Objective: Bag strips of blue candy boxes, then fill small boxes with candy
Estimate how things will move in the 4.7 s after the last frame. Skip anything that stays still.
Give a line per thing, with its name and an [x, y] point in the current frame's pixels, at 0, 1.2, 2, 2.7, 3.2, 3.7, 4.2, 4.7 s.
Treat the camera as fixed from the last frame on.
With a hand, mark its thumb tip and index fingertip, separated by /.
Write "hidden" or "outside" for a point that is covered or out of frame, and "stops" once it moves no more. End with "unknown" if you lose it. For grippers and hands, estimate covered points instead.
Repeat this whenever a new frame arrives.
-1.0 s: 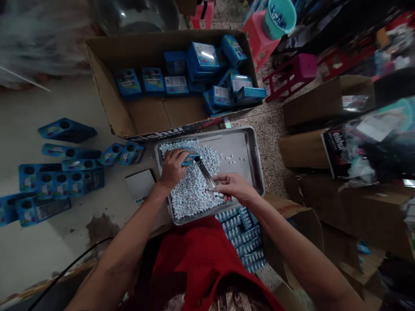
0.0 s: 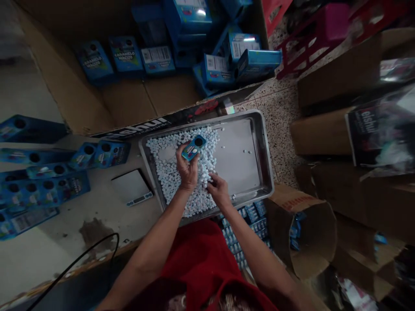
metal scoop: [209, 168] [202, 171] [209, 174] [211, 171] [207, 174] [236, 166] [240, 158] [235, 141]
small blue candy box: [193, 148] [182, 159] [199, 154] [186, 157] [185, 161] [179, 169] [96, 200] [77, 201]
left hand: [197, 153]/[187, 144] [176, 162]/[180, 153] [202, 159]/[192, 151] [183, 162]/[183, 152] [180, 165]/[182, 157] [176, 173]/[173, 164] [101, 205]/[84, 204] [153, 196]/[150, 189]
right hand: [207, 185]/[204, 175] [217, 185]/[208, 179] [208, 185]/[206, 176] [227, 184]/[216, 176] [225, 185]/[214, 180] [243, 179]/[239, 170] [240, 173]/[242, 164] [242, 156]/[240, 146]

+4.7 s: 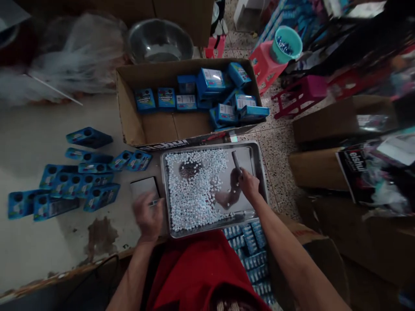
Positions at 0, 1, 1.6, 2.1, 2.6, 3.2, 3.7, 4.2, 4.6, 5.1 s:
metal scoop: [237, 163] [227, 185] [224, 186] [226, 184] [222, 181] [211, 188] [209, 189] [208, 189] [224, 189] [217, 167]
small blue candy box: [226, 113] [226, 113] [218, 111] [192, 164] [197, 172] [200, 177] [194, 174] [196, 176] [189, 170] [191, 170]
left hand: [163, 202]/[161, 195] [196, 178]/[199, 171] [212, 120]/[217, 101] [182, 168]/[196, 160] unknown
right hand: [242, 177]/[241, 168] [229, 201]/[227, 193] [228, 199]/[225, 191] [229, 198]/[224, 194] [226, 198]/[226, 189] [210, 203]/[208, 194] [220, 208]/[212, 197] [218, 205]/[210, 197] [231, 205]/[227, 196] [220, 182]/[219, 173]

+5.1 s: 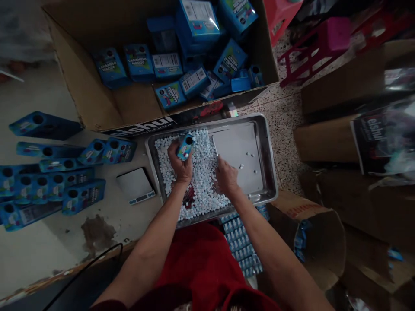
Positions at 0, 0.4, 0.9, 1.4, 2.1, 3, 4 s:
metal scoop: [215, 149] [208, 167] [205, 177] [204, 181] [216, 173] [216, 178] [236, 192]
small blue candy box: [184, 156] [185, 155] [182, 164] [185, 166] [195, 162] [191, 163] [185, 172]
right hand: [220, 166]/[219, 156] [210, 184]/[206, 174] [220, 198]/[209, 186] [218, 201]/[210, 190] [220, 190]/[218, 180] [234, 193]/[221, 185] [246, 209]/[239, 198]

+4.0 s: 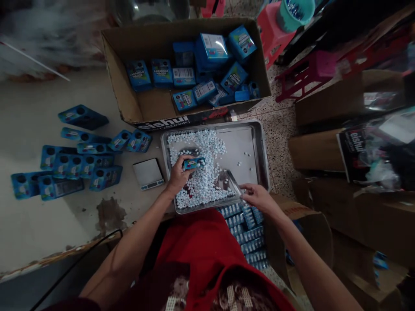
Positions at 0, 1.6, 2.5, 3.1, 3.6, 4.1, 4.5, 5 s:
metal scoop: [235, 183] [199, 148] [230, 171] [229, 167] [227, 163] [228, 166] [210, 172] [219, 173]
small blue candy box: [193, 163] [68, 199] stops
small blue candy box: [204, 91] [204, 91] [203, 83] [207, 163] [207, 183] [189, 161] [202, 156] [197, 151]
right hand: [243, 196]/[237, 189] [217, 159]/[209, 150] [237, 184]/[235, 174] unknown

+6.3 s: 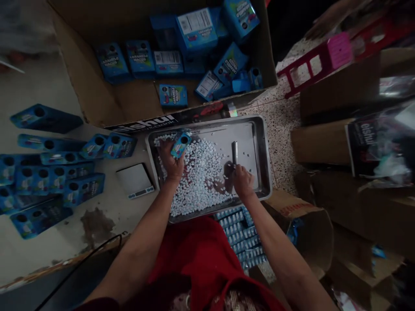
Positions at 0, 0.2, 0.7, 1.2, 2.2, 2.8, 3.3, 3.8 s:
metal scoop: [235, 155] [219, 156] [212, 177] [208, 179] [216, 175] [217, 177] [216, 172] [212, 177]
small blue candy box: [180, 144] [196, 149] [189, 153] [187, 163] [190, 174] [195, 150] [191, 158] [188, 164]
left hand: [183, 150]/[175, 142] [198, 154]/[188, 146] [193, 159]/[185, 149] [182, 168]/[185, 157] [192, 181]/[185, 174] [197, 155]/[190, 145] [184, 163]/[190, 153] [183, 169]/[186, 158]
right hand: [235, 172]/[235, 171] [219, 175]/[218, 173] [216, 189]/[214, 186] [219, 190]/[218, 188] [223, 190]/[222, 191] [224, 190]/[221, 188] [234, 183]/[231, 185] [233, 191]/[231, 190]

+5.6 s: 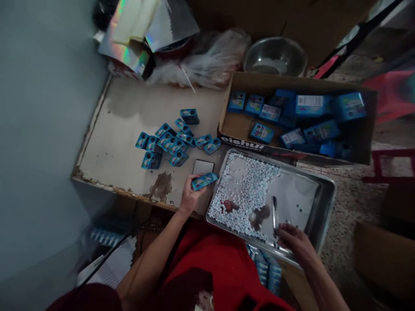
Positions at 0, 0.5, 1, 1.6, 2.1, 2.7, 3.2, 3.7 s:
metal scoop: [275, 213] [280, 202] [277, 206] [265, 170] [273, 209] [251, 198] [260, 204] [277, 215]
small blue candy box: [204, 181] [184, 170] [167, 160] stops
small blue candy box: [262, 132] [262, 132] [262, 132] [262, 132] [262, 132] [262, 132] [268, 127] [252, 164]
right hand: [276, 228]/[279, 229] [277, 214]/[282, 213] [277, 220]/[277, 213] [273, 187]/[272, 177] [267, 222]/[268, 220] [245, 208]/[244, 202] [257, 218]/[258, 207] [276, 230]/[274, 216]

